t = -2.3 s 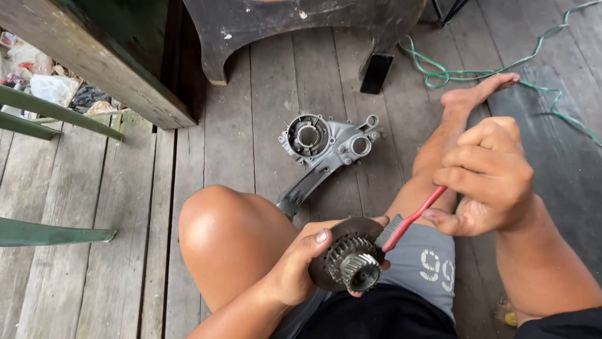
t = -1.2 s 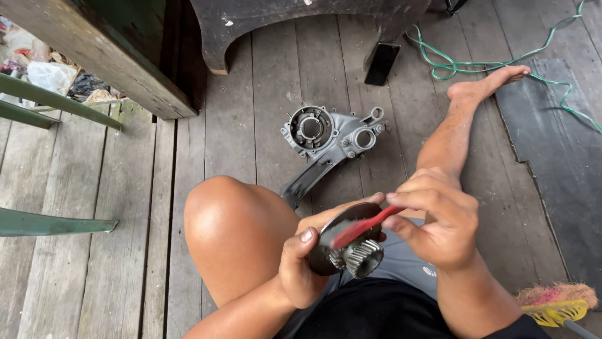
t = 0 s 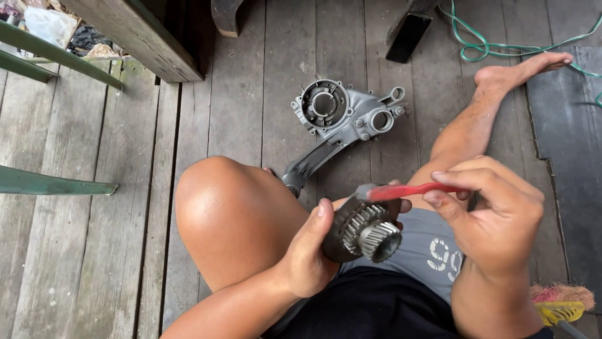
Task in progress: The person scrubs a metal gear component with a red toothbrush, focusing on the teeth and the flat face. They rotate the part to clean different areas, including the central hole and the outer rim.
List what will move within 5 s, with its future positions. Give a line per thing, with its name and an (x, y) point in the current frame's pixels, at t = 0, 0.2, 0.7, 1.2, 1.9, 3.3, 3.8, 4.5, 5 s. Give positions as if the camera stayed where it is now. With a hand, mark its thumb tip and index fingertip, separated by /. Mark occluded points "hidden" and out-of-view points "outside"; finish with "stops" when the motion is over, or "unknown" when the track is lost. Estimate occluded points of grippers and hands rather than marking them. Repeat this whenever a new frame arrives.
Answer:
metal gear with flat disc: (363, 230) (361, 230) (353, 228) (355, 250) (353, 151) (411, 204) (410, 203) (358, 161) (305, 136)
red toothbrush: (414, 189) (381, 210) (370, 208) (414, 196) (402, 92) (470, 157) (428, 178) (424, 118) (366, 176)
left hand: (325, 199)/(401, 203) (320, 201)/(388, 201) (313, 206)/(378, 186) (290, 236)/(392, 201) (275, 111)/(388, 101) (374, 162)/(456, 158) (376, 156)/(454, 154) (306, 133)/(395, 105) (235, 126)/(307, 54)
right hand: (428, 190)/(439, 179) (399, 205)/(411, 190) (390, 202)/(401, 185) (428, 207)/(420, 180) (409, 84)/(425, 70) (487, 157)/(488, 135) (454, 168)/(447, 151) (447, 116)/(451, 103) (388, 172)/(387, 160)

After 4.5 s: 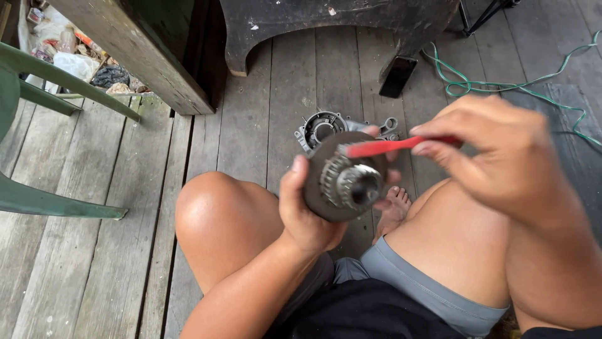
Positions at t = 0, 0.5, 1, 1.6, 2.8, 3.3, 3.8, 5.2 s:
metal gear with flat disc: (346, 179) (302, 158) (312, 164) (321, 171) (301, 180) (296, 175) (306, 173) (346, 183)
red toothbrush: (400, 144) (354, 192) (376, 169) (364, 204) (344, 207) (343, 200) (370, 167) (383, 150)
left hand: (303, 156)/(375, 133) (246, 149)/(303, 95) (259, 151)/(322, 109) (265, 153)/(336, 116) (237, 196)/(286, 116) (238, 169)/(289, 128) (255, 157)/(316, 111) (298, 168)/(363, 131)
right hand: (417, 142)/(419, 131) (372, 188)/(371, 178) (390, 164)/(391, 153) (385, 186)/(388, 172) (358, 204)/(355, 191) (360, 191)/(354, 183) (377, 168)/(375, 160) (402, 148)/(394, 137)

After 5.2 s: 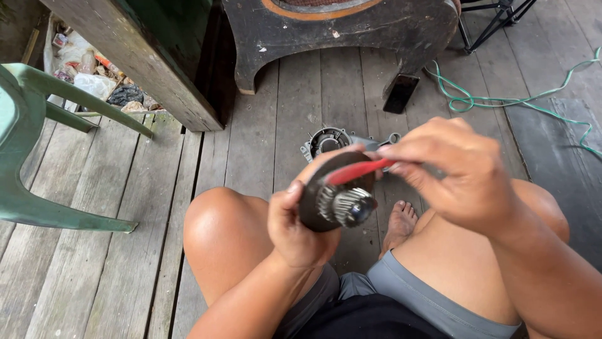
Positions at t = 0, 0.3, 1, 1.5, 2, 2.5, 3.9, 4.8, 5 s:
metal gear with flat disc: (340, 196) (349, 198) (375, 216) (382, 226) (374, 217) (372, 219) (373, 208) (364, 203) (367, 206)
red toothbrush: (376, 165) (380, 168) (384, 188) (378, 205) (397, 176) (395, 181) (406, 162) (393, 163) (377, 175)
left hand: (295, 182)/(356, 148) (315, 184)/(370, 150) (348, 186)/(402, 187) (366, 185)/(413, 189) (358, 182)/(411, 186) (356, 176)/(411, 196) (349, 170)/(410, 176) (333, 170)/(393, 167) (333, 173)/(393, 169)
right hand: (395, 163)/(386, 153) (402, 160)/(396, 153) (405, 170)/(389, 174) (413, 173)/(387, 181) (412, 164)/(399, 165) (414, 167)/(398, 169) (416, 153)/(408, 154) (409, 148)/(398, 147) (408, 148)/(391, 153)

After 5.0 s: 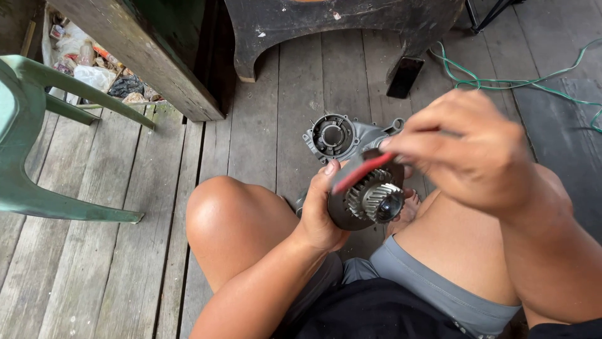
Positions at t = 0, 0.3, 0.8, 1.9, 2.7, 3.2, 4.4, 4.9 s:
metal gear with flat disc: (368, 194) (361, 188) (348, 181) (301, 164) (268, 189) (291, 184) (309, 160) (313, 165)
red toothbrush: (378, 162) (379, 161) (390, 131) (314, 188) (320, 222) (388, 167) (369, 159) (361, 173)
left hand: (332, 161)/(395, 155) (323, 166)/(382, 139) (303, 165)/(365, 132) (243, 161)/(283, 128) (215, 195)/(248, 175) (252, 171)/(278, 162) (267, 151)/(301, 111) (271, 155)/(313, 99)
right hand: (411, 132)/(393, 138) (413, 138)/(394, 136) (408, 131)/(394, 122) (331, 202)/(327, 187) (343, 221)/(335, 208) (360, 199)/(352, 153) (369, 160)/(378, 159) (369, 173)/(380, 151)

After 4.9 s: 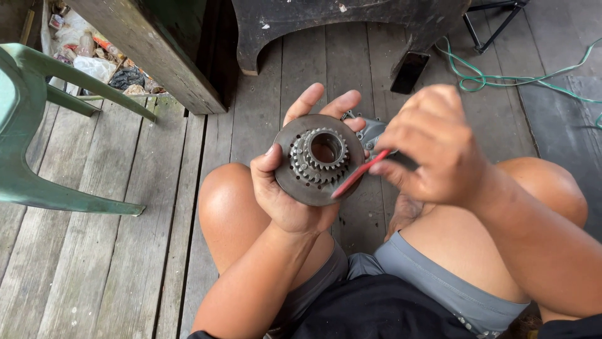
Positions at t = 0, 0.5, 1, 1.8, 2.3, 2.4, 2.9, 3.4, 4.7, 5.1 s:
metal gear with flat disc: (318, 158) (321, 159) (323, 163) (330, 166) (330, 167) (329, 167) (325, 167) (337, 170) (315, 163) (303, 182)
red toothbrush: (367, 167) (357, 180) (356, 188) (364, 196) (375, 188) (381, 183) (404, 156) (393, 180) (385, 166) (346, 206)
left hand: (276, 147)/(319, 90) (277, 149)/(323, 92) (281, 153)/(324, 97) (287, 156)/(334, 103) (287, 156)/(335, 103) (285, 156)/(334, 102) (278, 156)/(330, 100) (295, 152)/(348, 102) (279, 154)/(290, 100) (242, 161)/(293, 151)
right hand: (376, 167)/(386, 145) (363, 188)/(373, 161) (365, 191)/(375, 164) (373, 202)/(381, 173) (384, 193)/(394, 167) (389, 188)/(399, 162) (409, 163)/(424, 141) (404, 184)/(413, 157) (383, 174)/(393, 167) (364, 208)/(361, 208)

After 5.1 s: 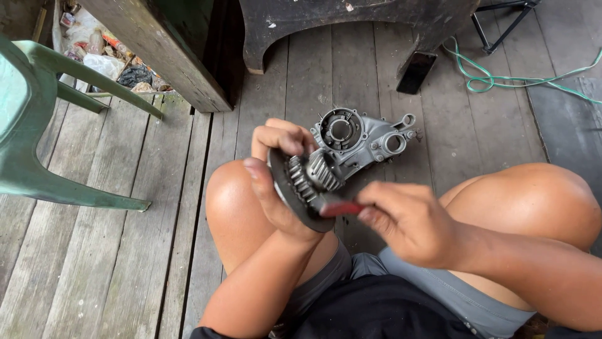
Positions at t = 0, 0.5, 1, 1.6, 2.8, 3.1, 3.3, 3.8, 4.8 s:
metal gear with flat disc: (305, 185) (306, 193) (311, 198) (319, 202) (314, 183) (352, 193) (372, 194) (392, 216) (393, 198)
red toothbrush: (348, 208) (350, 206) (354, 207) (352, 233) (358, 206) (389, 183) (414, 201) (493, 222) (442, 195)
left hand: (244, 163)/(295, 153) (239, 180)/(293, 172) (247, 184)/(300, 180) (260, 196)/(308, 182) (273, 190)/(299, 153) (333, 216)/(339, 167) (358, 217)/(360, 153) (395, 194)/(408, 183) (389, 181)/(393, 178)
right hand: (366, 211)/(363, 211) (361, 219)/(361, 217) (374, 220)/(368, 220) (374, 237)/(369, 238) (381, 213)/(380, 217) (363, 243)/(365, 159) (377, 219)/(391, 181) (495, 213)/(463, 207) (456, 200)/(426, 201)

